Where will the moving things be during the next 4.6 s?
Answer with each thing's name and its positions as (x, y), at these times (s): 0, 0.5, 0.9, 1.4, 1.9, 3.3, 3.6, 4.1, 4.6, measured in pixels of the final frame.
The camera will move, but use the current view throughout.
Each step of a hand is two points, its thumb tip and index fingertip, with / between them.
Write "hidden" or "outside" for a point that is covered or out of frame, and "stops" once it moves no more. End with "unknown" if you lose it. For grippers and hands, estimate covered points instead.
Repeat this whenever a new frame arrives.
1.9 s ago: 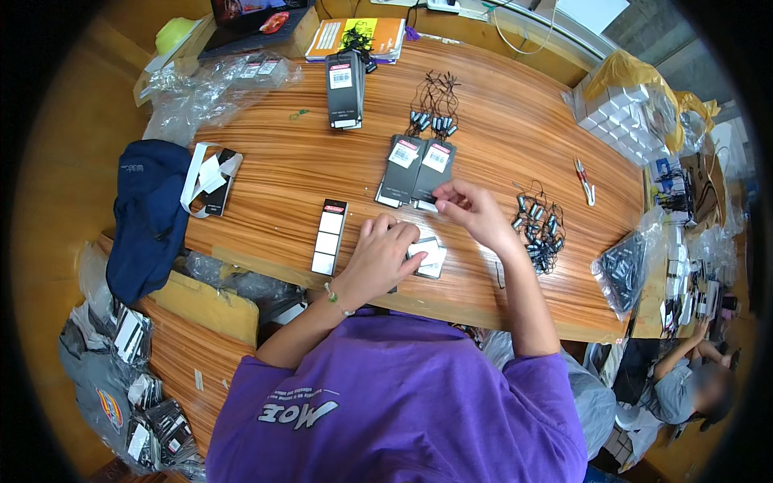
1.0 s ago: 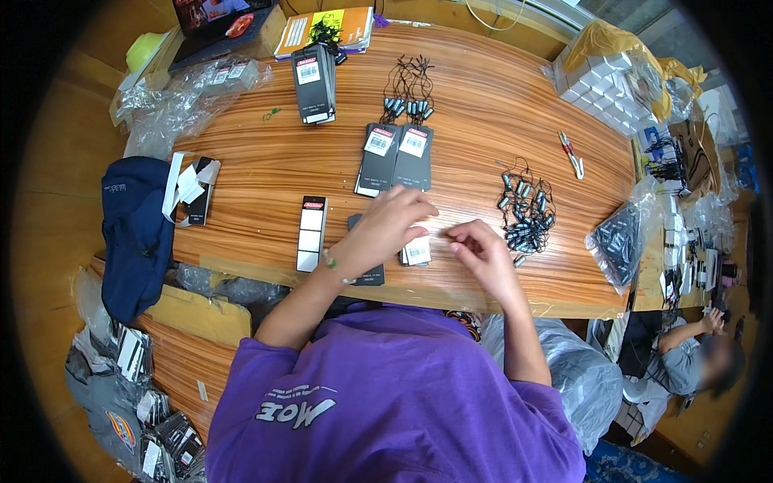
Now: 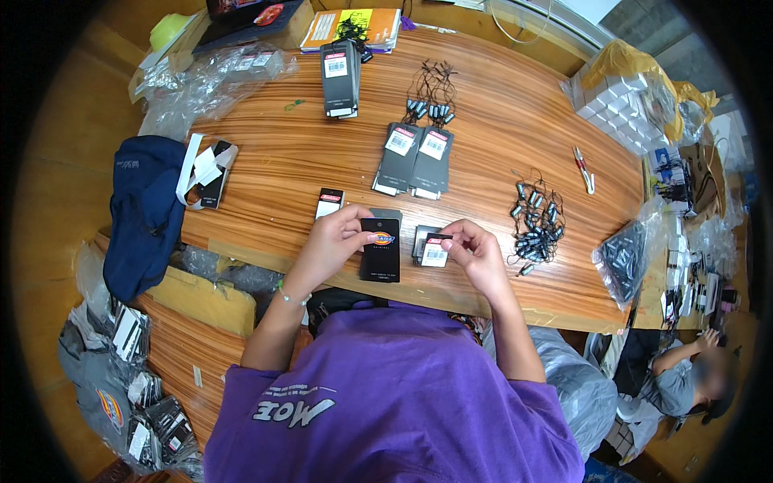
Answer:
black Dickies hang tag: (380, 251) (406, 243) (426, 246) (441, 245) (477, 231) (509, 212) (504, 213) (475, 178) (483, 198)
small barcode tag: (436, 250) (397, 232) (421, 236) (444, 235) (482, 222) hidden hidden hidden hidden
black string with plastic seal: hidden (519, 260) (520, 246) (559, 248) (500, 232) (502, 229) (501, 228) (500, 232) (519, 212)
left hand: (376, 236)/(374, 224) (387, 228)/(388, 206) (407, 230)/(406, 213) (432, 231)/(434, 208) (477, 222)/(475, 207) (491, 238)/(486, 228) (487, 236)/(488, 223) (480, 235)/(494, 230) (479, 243)/(489, 239)
right hand: (441, 243)/(440, 235) (517, 243)/(518, 238) (498, 259)/(502, 258) (580, 243)/(586, 241) (504, 231)/(508, 229) (504, 227)/(516, 228) (504, 224)/(511, 216) (504, 219)/(504, 214) (524, 209)/(523, 213)

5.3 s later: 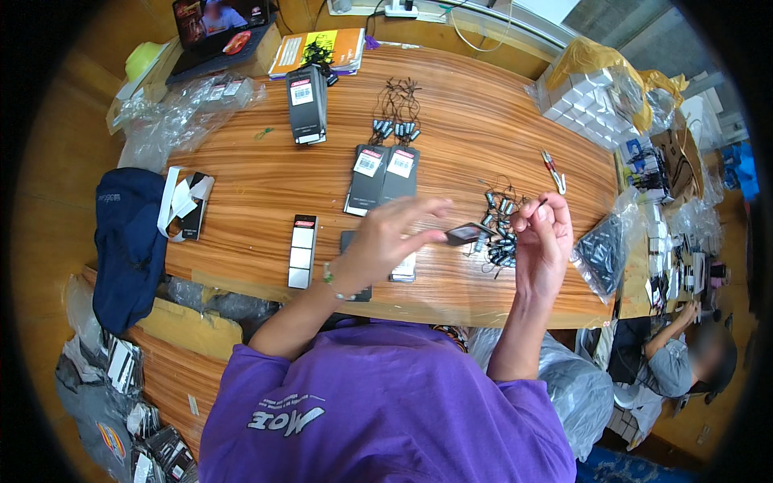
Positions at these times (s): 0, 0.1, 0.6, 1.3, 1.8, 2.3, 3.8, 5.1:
black Dickies hang tag: (467, 234) (487, 223) (491, 221) (472, 234) (465, 244) hidden (462, 221) (457, 253)
black string with plastic seal: (513, 220) (519, 216) (523, 219) (490, 212) (487, 216) (486, 233) (471, 204) (471, 239)
narrow white-panelled tag: (302, 251) (302, 251) (297, 251) (491, 214) (492, 219) (457, 182) (473, 219) hidden
left hand: (439, 233)/(444, 210) (383, 208)/(387, 185) (304, 236)/(302, 210) (474, 217)/(473, 207) (469, 231)/(476, 219) (464, 242)/(477, 241) (457, 205)/(460, 190) (474, 230)/(467, 219)
right hand: (543, 212)/(546, 194) (540, 213)/(541, 201) (537, 215)/(537, 206) (492, 219)/(505, 206) (488, 219)/(501, 205) (500, 214)/(495, 211) (507, 220)/(519, 198) (477, 244)/(488, 233)

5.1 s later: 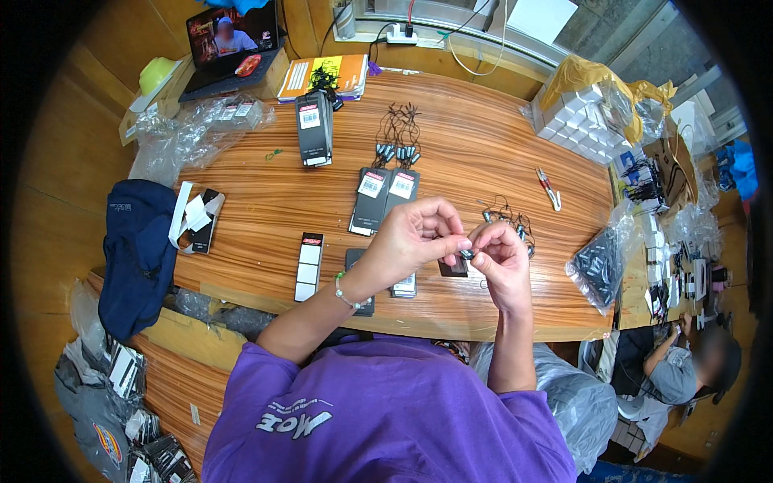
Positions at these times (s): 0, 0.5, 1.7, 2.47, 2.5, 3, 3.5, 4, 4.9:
black Dickies hang tag: (453, 267) (441, 258) (414, 217) (400, 211) (401, 209) (400, 203) stops
small barcode tag: hidden hidden (417, 198) (402, 190) stops
black string with plastic seal: (466, 254) (468, 230) (446, 154) (412, 147) (413, 146) (410, 153) stops
black Dickies hang tag: (359, 281) (359, 281) (359, 281) (359, 281) (359, 281) (359, 281) (359, 281) (358, 280) (391, 292)
left hand: (466, 244)/(460, 233) (463, 216)/(456, 191) (412, 195)/(417, 175) (398, 186)/(401, 169) (398, 188)/(401, 170) (362, 269)/(356, 234) (359, 281)/(352, 249) (354, 272)/(347, 241) (386, 279)/(391, 255)
right hand: (471, 257)/(481, 246) (468, 234)/(459, 243) (451, 145)/(436, 144) (425, 80)/(417, 85) (420, 83)/(413, 89) (417, 102)/(412, 103) (407, 284)/(407, 262) (413, 272)/(411, 261) (406, 279)/(410, 251)

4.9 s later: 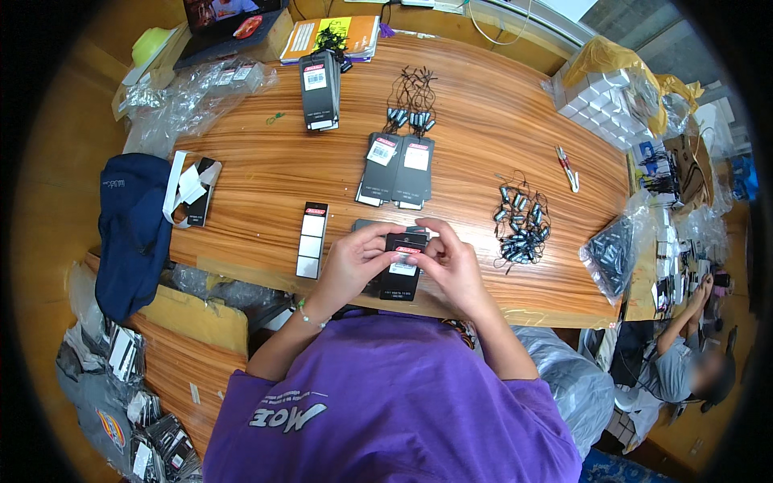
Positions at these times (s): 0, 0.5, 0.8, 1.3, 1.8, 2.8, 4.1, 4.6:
black Dickies hang tag: (401, 268) (402, 263) (405, 266) (418, 268) (489, 249) (479, 247) (498, 214) (498, 216)
small barcode tag: (405, 257) (402, 249) (405, 251) (420, 256) (498, 245) (491, 240) hidden hidden
black string with plastic seal: hidden hidden (512, 207) (530, 212) (518, 210) (545, 204) (498, 229) (500, 229)
left hand: (397, 254)/(403, 228) (394, 243)/(400, 223) (398, 246)/(405, 226) (412, 250)/(418, 238) (503, 238)/(505, 233) (491, 231)/(496, 226) (492, 218)/(496, 212) (493, 221)/(497, 215)
right hand: (418, 255)/(422, 224) (497, 221)/(503, 217) (501, 216)/(508, 215) (535, 205)/(532, 207) (527, 209)/(525, 211) (578, 199)/(577, 184) (506, 220)/(520, 214) (507, 221)/(522, 217)

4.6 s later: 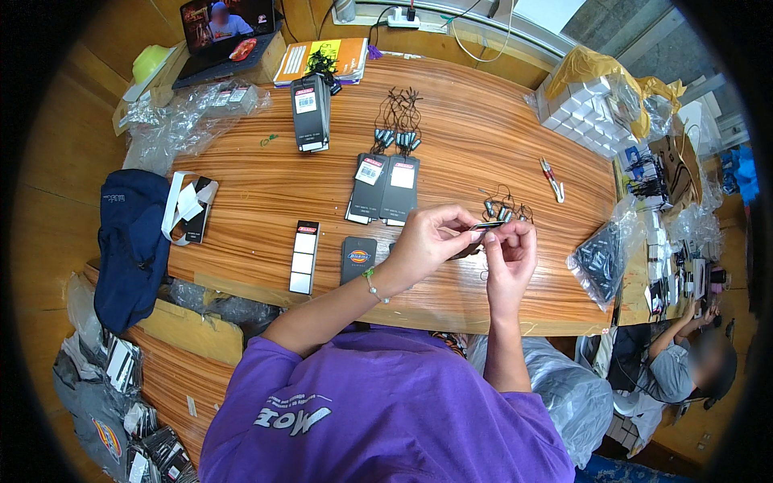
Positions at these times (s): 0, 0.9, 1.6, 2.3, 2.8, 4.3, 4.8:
black Dickies hang tag: (481, 229) (459, 205) (484, 226) (509, 248) (483, 236) (449, 253) (456, 229)
black string with plastic seal: (482, 242) (486, 237) (475, 250) (545, 238) (507, 235) (475, 224) (495, 215)
narrow white-panelled tag: (303, 257) (303, 257) (303, 257) (303, 257) (312, 248) (473, 218) (427, 187)
left hand: (475, 234)/(478, 229) (471, 241)/(479, 234) (466, 247)/(470, 239) (310, 241)/(307, 211) (316, 232)/(316, 215) (456, 231)/(464, 219) (449, 219)/(455, 213)
right hand: (488, 234)/(503, 229) (493, 238)/(493, 219) (559, 214)/(555, 214) (583, 227)/(595, 208) (521, 226)/(533, 211) (477, 220)/(483, 208) (528, 203)/(523, 200)

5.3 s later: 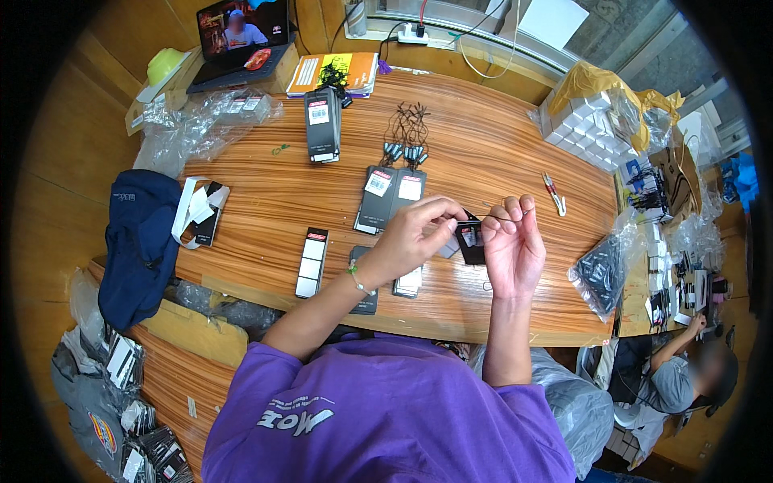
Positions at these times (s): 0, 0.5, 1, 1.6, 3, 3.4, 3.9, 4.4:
black Dickies hang tag: (472, 244) (462, 246) (453, 217) (454, 245) (432, 265) (433, 241) (434, 236) (421, 253)
small barcode tag: (472, 235) (467, 236) (461, 239) (454, 244) hidden hidden (433, 232) (429, 239)
black string with plastic seal: (489, 219) (488, 223) (492, 218) (461, 226) (457, 249) (469, 200) (477, 191) (485, 192)
left hand: (459, 232)/(460, 216) (460, 230)/(459, 219) (448, 216)/(445, 205) (451, 220)/(454, 217) (453, 238)/(459, 238) (446, 222)/(441, 188) (451, 251)/(446, 202) (447, 257)/(445, 220)
right hand: (537, 212)/(531, 208) (534, 215)/(529, 209) (530, 216)/(526, 210) (472, 230)/(482, 219) (459, 246)/(465, 231) (471, 212)/(459, 221) (472, 202)/(459, 209) (471, 196)/(458, 205)

